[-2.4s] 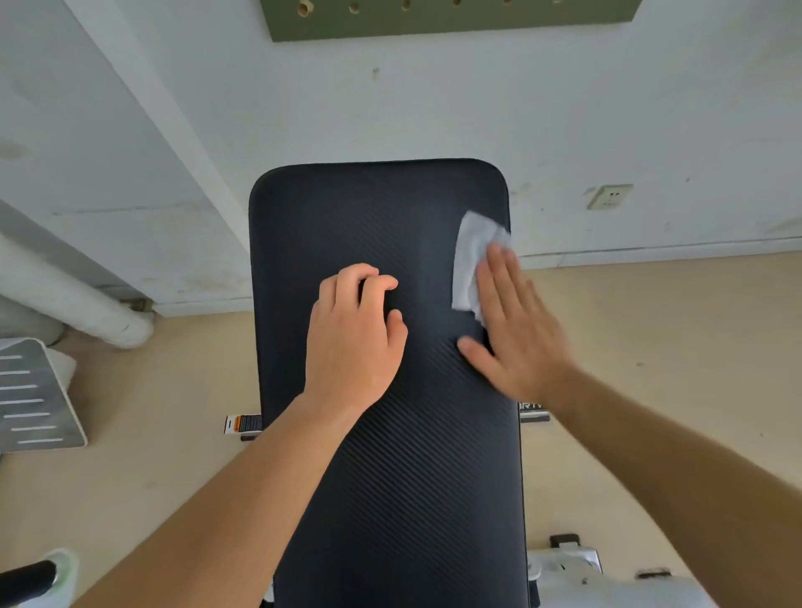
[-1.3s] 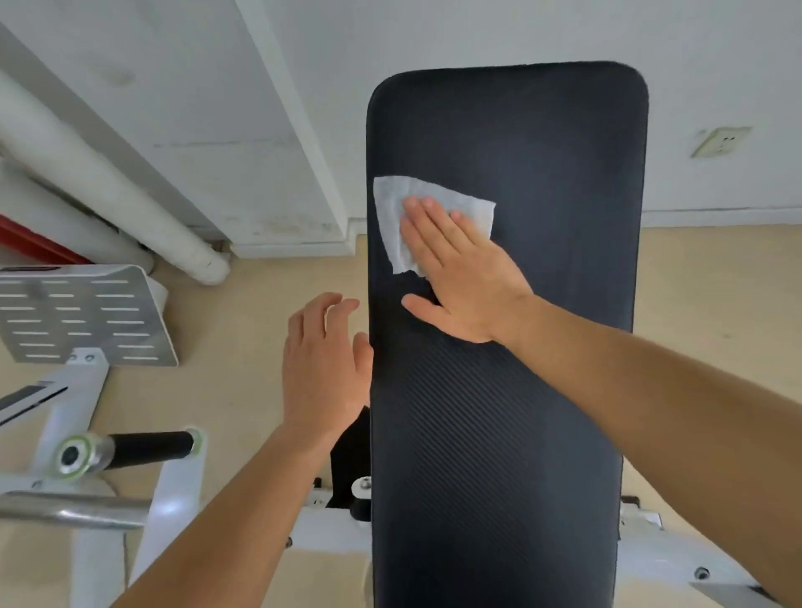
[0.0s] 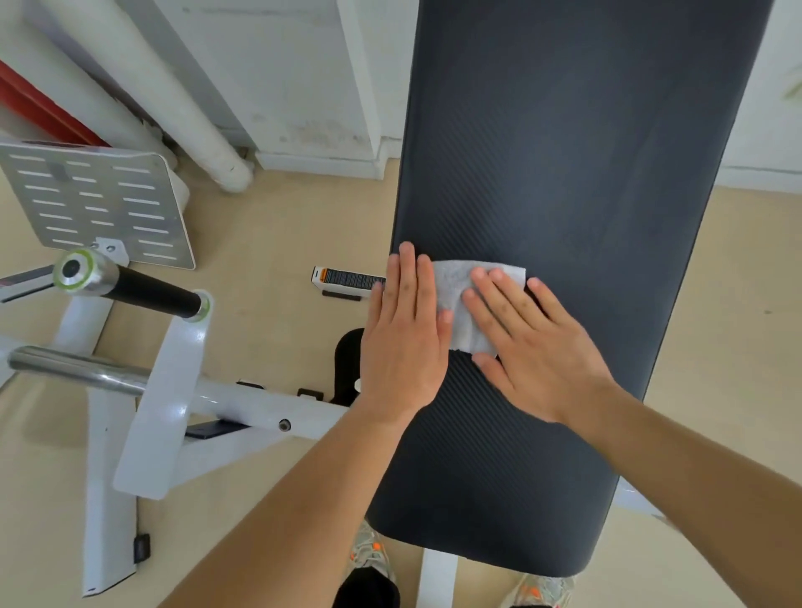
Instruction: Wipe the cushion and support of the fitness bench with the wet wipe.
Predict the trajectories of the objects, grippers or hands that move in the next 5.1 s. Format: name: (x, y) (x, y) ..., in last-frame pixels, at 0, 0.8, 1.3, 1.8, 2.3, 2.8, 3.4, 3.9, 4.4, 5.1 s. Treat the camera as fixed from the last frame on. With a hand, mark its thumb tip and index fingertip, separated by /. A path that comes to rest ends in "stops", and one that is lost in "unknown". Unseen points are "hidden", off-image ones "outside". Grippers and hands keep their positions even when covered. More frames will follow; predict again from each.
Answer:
white wet wipe: (466, 301) (572, 269) (572, 396) (592, 354) (631, 260) (622, 291) (469, 310) (434, 308) (441, 321) (431, 384)
left hand: (442, 308)/(417, 259) (544, 260)/(528, 188) (550, 387)/(560, 318) (558, 340)/(586, 272) (655, 305)/(659, 233) (629, 342)/(669, 285) (487, 353)/(485, 294) (451, 343)/(440, 285) (445, 354)/(432, 293) (445, 410)/(427, 362)
right hand: (480, 348)/(478, 286) (581, 327)/(595, 258) (575, 457)/(592, 392) (584, 424)/(622, 362) (670, 455)/(689, 411) (661, 431)/(666, 401) (628, 417)/(648, 382) (544, 296)/(559, 250) (496, 262)/(512, 214) (530, 458)/(546, 422)

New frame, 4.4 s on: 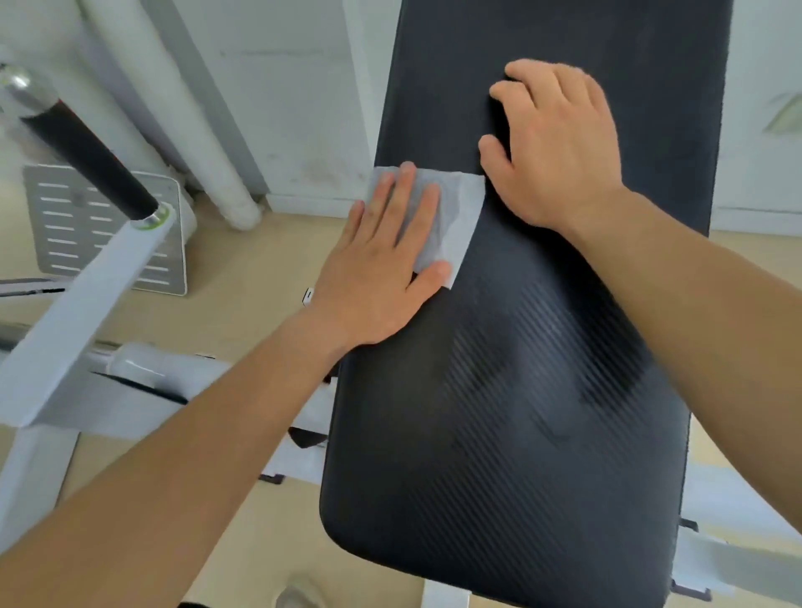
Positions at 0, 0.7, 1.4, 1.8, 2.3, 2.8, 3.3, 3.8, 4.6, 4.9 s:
white wet wipe: (432, 219) (419, 298) (436, 390) (481, 507) (582, 475) (495, 518) (534, 450) (406, 498) (356, 362) (417, 538)
left hand: (438, 260)/(422, 188) (437, 337)/(415, 265) (458, 428)/(457, 360) (494, 567)/(513, 495) (615, 558)/(642, 482) (477, 535)/(480, 462) (378, 443)/(398, 419) (321, 438)/(337, 414) (272, 445)/(280, 412) (308, 445)/(317, 413)
right hand: (494, 137)/(509, 94) (554, 381)/(572, 331) (592, 507)/(603, 442) (609, 504)/(626, 441) (696, 508)/(714, 448) (517, 604)/(522, 521) (492, 540)/(537, 445) (402, 598)/(415, 494) (339, 436)/(363, 340) outside/(423, 540)

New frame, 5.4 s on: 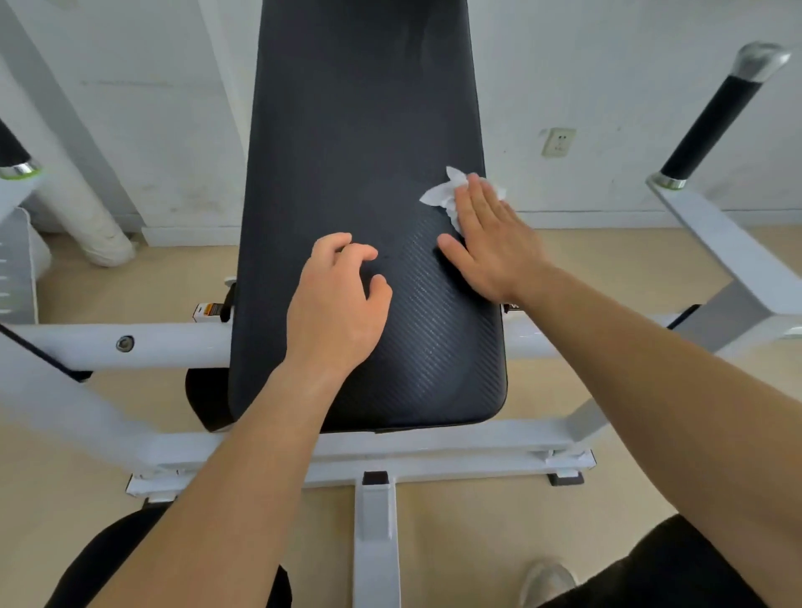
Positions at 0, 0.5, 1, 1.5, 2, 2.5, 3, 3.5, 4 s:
white wet wipe: (456, 197) (466, 344) (480, 403) (450, 232) (468, 209) (417, 335) (223, 351) (213, 386) (36, 342)
left hand: (377, 269)/(369, 248) (398, 304)/(394, 282) (403, 322)/(399, 301) (370, 289)/(364, 269) (378, 286)/(373, 268) (357, 291)/(352, 271) (94, 372)/(97, 348) outside (25, 349)/(6, 316)
right hand: (443, 237)/(466, 187) (465, 404)/(474, 334) (464, 482)/(487, 398) (433, 276)/(459, 214) (453, 249)/(484, 201) (402, 424)/(408, 343) (219, 409)/(206, 373) (206, 398)/(210, 414) (41, 317)/(15, 330)

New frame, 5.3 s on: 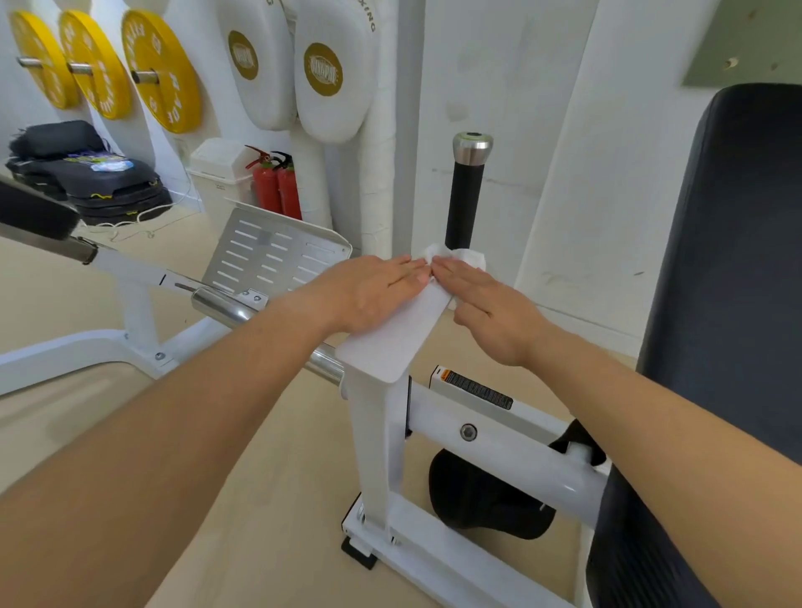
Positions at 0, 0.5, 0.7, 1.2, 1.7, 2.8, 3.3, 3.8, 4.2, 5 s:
white wet wipe: (449, 263) (418, 341) (409, 339) (455, 261) (411, 335) (466, 194) (466, 208) (467, 196) (463, 220) (463, 199)
left hand: (429, 277)/(431, 266) (371, 401)/(393, 355) (368, 383)/(394, 339) (433, 276)/(444, 270) (379, 384)/(393, 350) (452, 175)/(452, 171) (462, 188)/(453, 190) (458, 176)/(453, 178) (450, 221)/(447, 219) (444, 194)/(445, 194)
right hand: (461, 307)/(435, 267) (436, 426)/(390, 342) (443, 397)/(396, 332) (467, 312)/(443, 269) (439, 413)/(394, 334) (487, 185)/(485, 174) (474, 193)/(480, 193) (485, 186)/(484, 183) (478, 222)/(479, 218) (485, 191)/(484, 187)

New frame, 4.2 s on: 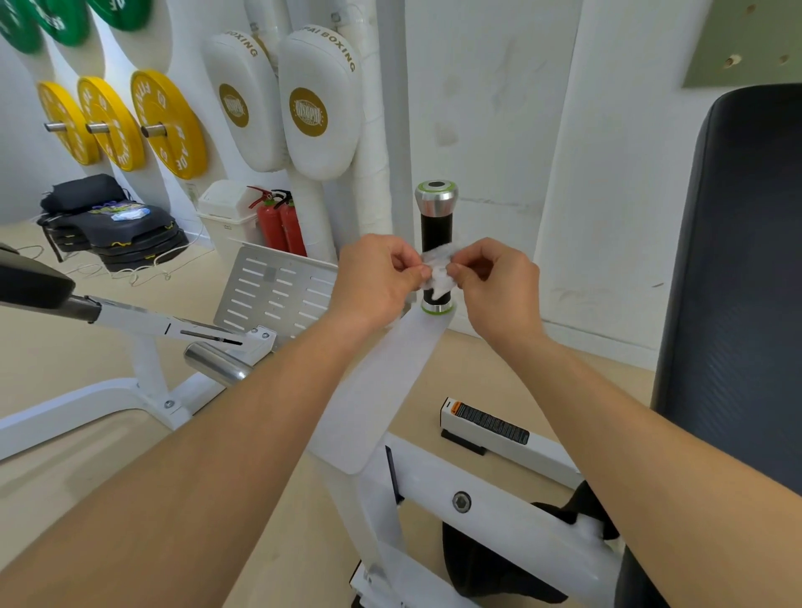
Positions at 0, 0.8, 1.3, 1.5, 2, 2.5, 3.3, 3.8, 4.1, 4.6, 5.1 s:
white wet wipe: (439, 270) (435, 249) (443, 293) (438, 277) (433, 269) (427, 260) (463, 217) (452, 287) (449, 249) (359, 427) (285, 440)
left hand: (426, 271)/(421, 270) (416, 244)/(416, 244) (416, 295)/(419, 299) (416, 275)/(412, 275) (428, 259)/(420, 255) (407, 256)/(419, 249) (394, 263)/(407, 260) (392, 273)/(403, 271) (386, 273)/(399, 271) (321, 432)/(358, 397) (263, 458)/(281, 420)
right hand: (456, 270)/(454, 267) (457, 239)/(453, 237) (457, 307)/(451, 308) (460, 281)/(457, 258) (446, 272)/(450, 271) (446, 263)/(443, 263) (474, 211)/(459, 220) (465, 285)/(454, 309) (466, 256)/(452, 280) (396, 417)/(365, 400) (331, 518)/(299, 439)

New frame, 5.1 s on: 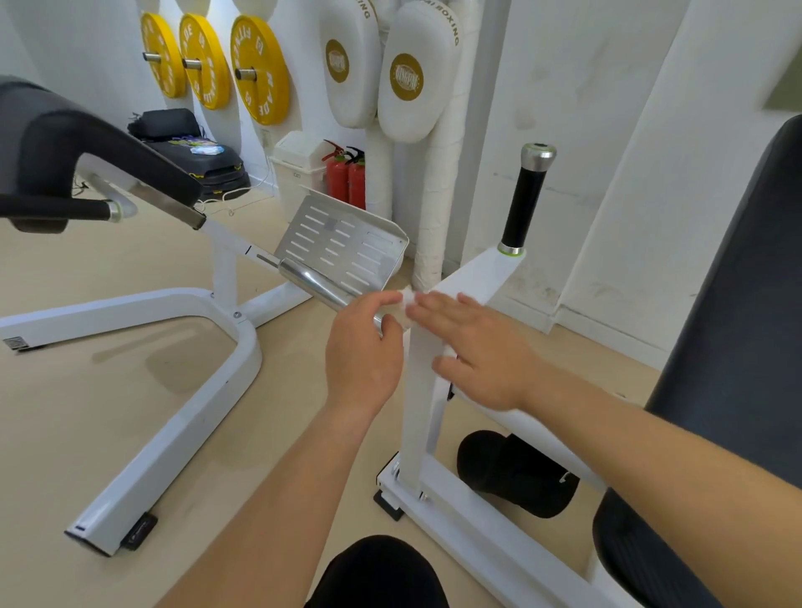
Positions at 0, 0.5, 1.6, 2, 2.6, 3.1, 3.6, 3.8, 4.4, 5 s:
white wet wipe: (406, 305) (444, 340) (509, 414) (512, 408) (492, 390) (469, 378) (477, 378) (465, 374) (524, 415) (535, 419)
left hand: (385, 316)/(400, 294) (427, 343)/(430, 340) (512, 410)/(498, 415) (496, 411)/(497, 415) (493, 404)/(502, 413) (461, 384)/(481, 392) (468, 385)/(490, 399) (457, 380)/(476, 385) (537, 428)/(549, 439) (525, 421)/(545, 430)
right hand: (438, 354)/(408, 312) (466, 374)/(433, 345) (525, 396)/(526, 408) (525, 393)/(510, 375) (504, 390)/(491, 369) (471, 364)/(498, 382) (477, 364)/(499, 382) (469, 360)/(492, 370) (531, 394)/(533, 411) (527, 405)/(549, 426)

